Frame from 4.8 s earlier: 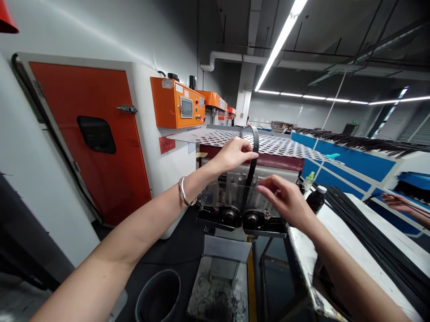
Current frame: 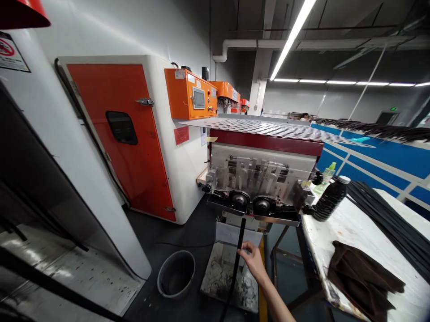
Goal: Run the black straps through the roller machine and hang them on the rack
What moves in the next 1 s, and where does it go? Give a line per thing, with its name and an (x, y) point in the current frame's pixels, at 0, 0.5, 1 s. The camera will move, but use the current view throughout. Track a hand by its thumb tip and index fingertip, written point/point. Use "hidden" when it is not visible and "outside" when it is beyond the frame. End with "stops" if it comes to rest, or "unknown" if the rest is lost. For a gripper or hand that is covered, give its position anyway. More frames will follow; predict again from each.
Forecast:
black strap: (232, 284) outside hidden

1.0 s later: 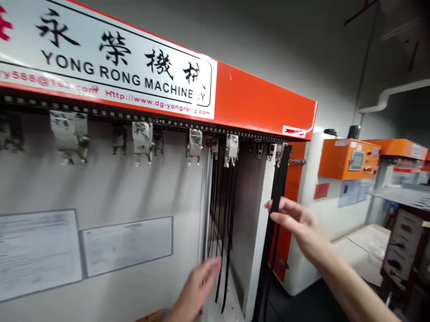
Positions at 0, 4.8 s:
right hand: (273, 214)/(273, 214) outside

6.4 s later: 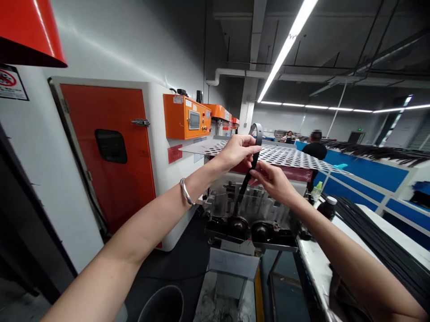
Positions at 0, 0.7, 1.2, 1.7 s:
black strap: (255, 157) (260, 168) (258, 176) (262, 187)
left hand: (264, 149)/(258, 150) (263, 178)/(257, 182) (233, 292)/(232, 304) (238, 310)/(236, 309)
right hand: (252, 172)/(257, 177) (264, 223)/(271, 232) (248, 253)/(248, 249) (248, 291)/(250, 296)

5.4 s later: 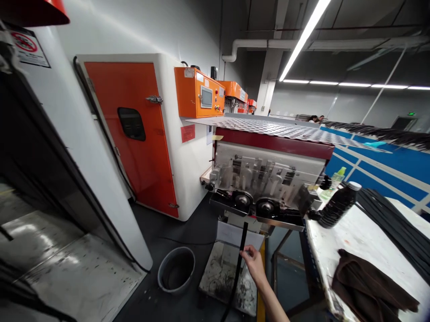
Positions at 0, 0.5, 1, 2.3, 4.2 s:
black strap: (235, 282) outside hidden hidden hidden
right hand: (242, 250)/(243, 253) (164, 300)/(173, 271) unknown

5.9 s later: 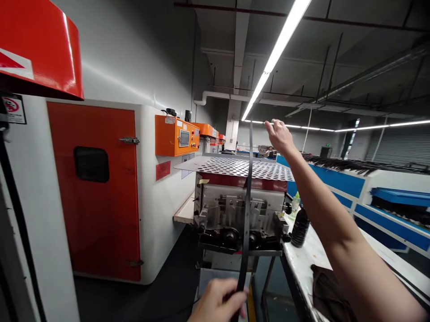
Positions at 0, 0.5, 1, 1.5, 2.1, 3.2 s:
black strap: (248, 206) (241, 217) (250, 153) (244, 169) (249, 177) (248, 191)
left hand: (247, 292)/(246, 313) (239, 211)/(237, 233) (257, 133)/(254, 136) (250, 159)/(246, 162) (253, 175)/(247, 179) outside
right hand: (266, 123)/(270, 121) (239, 234)/(246, 246) (246, 171)/(249, 174) (239, 188)/(243, 192) (248, 199)/(251, 201) (242, 283)/(243, 283)

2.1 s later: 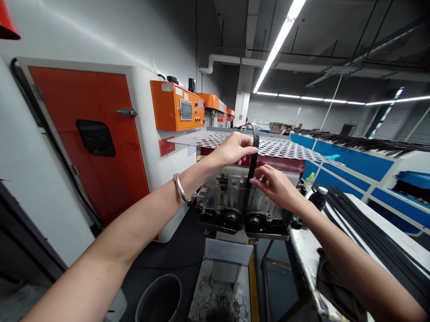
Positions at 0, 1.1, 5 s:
black strap: (255, 154) (253, 170) (230, 318)
left hand: (260, 151)/(252, 156) (221, 301)/(223, 309) unknown
right hand: (251, 181)/(256, 182) (241, 259)/(242, 259) (234, 280)/(236, 284)

